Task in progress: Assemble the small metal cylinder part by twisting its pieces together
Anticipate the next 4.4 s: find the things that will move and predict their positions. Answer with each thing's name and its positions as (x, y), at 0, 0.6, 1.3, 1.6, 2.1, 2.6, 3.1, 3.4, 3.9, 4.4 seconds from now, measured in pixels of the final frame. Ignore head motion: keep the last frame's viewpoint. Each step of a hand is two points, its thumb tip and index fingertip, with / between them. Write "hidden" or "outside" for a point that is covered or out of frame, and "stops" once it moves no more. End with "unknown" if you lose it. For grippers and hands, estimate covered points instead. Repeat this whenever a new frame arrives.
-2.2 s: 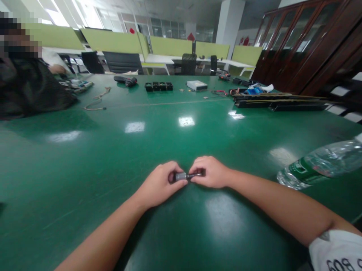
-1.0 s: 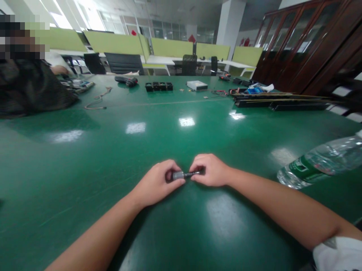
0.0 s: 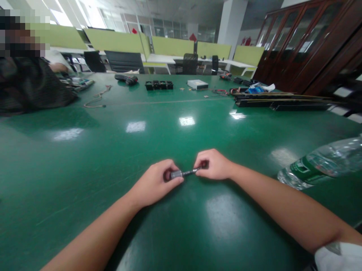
right hand: (197, 173)/(197, 172) (193, 176)/(193, 173) (191, 178)/(185, 175) (189, 179)/(185, 175) (191, 178)/(187, 176) (191, 179)/(189, 176) (192, 178)/(192, 176) (193, 178)/(194, 175) (195, 177)/(196, 174) (202, 170)/(202, 169)

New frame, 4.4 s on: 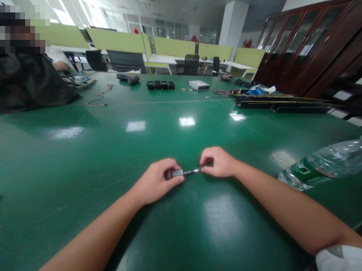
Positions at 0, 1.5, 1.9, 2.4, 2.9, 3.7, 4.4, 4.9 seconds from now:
right hand: (203, 170)/(204, 169) (193, 177)/(187, 172) (191, 179)/(187, 175) (190, 180)/(187, 176) (191, 179)/(188, 176) (192, 179)/(191, 176) (195, 177)/(196, 175) (197, 175)/(198, 174)

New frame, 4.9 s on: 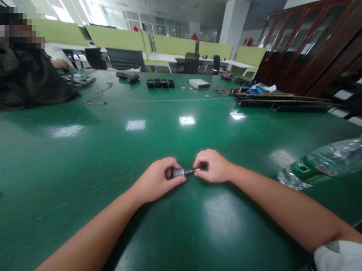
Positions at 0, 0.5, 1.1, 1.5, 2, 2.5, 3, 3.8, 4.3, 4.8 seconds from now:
right hand: (196, 174)/(197, 172) (198, 173)/(198, 171) (203, 169)/(202, 167) (190, 177)/(189, 174) (190, 175)/(186, 173) (190, 177)/(185, 173) (190, 177)/(187, 173) (190, 178)/(190, 174) (192, 177)/(193, 174) (195, 174)/(196, 172)

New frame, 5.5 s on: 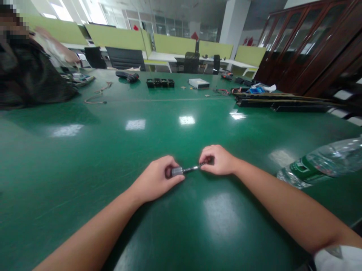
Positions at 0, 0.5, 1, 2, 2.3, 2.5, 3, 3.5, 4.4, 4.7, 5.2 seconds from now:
right hand: (202, 168)/(202, 166) (194, 174)/(194, 170) (190, 173)/(182, 167) (189, 175)/(185, 171) (188, 176)/(184, 172) (186, 176)/(183, 172) (188, 175)/(184, 172) (189, 176)/(186, 173) (197, 172)/(196, 170) (203, 166)/(201, 166) (194, 174)/(193, 171)

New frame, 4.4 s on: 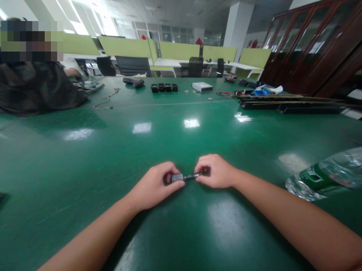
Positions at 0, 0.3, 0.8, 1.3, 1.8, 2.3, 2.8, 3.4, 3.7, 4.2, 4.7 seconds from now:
right hand: (199, 179)/(197, 177) (206, 173)/(203, 172) (196, 181)/(195, 178) (193, 182)/(187, 179) (191, 183)/(186, 180) (192, 183)/(188, 181) (191, 185)/(189, 181) (194, 182)/(193, 180) (195, 182)/(194, 180) (198, 181)/(197, 180) (203, 176)/(201, 176)

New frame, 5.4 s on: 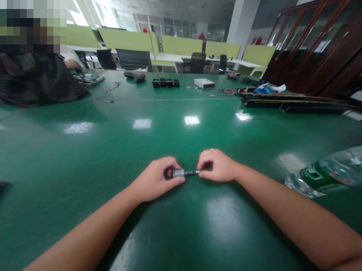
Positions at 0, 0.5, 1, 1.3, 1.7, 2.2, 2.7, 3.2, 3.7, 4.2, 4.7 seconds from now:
right hand: (199, 175)/(199, 173) (192, 176)/(187, 171) (190, 178)/(186, 174) (190, 177)/(187, 174) (192, 177)/(189, 175) (191, 177)/(190, 175) (193, 176)/(191, 174) (197, 175)/(197, 173) (199, 175)/(199, 174) (206, 167)/(206, 166) (204, 172)/(204, 171)

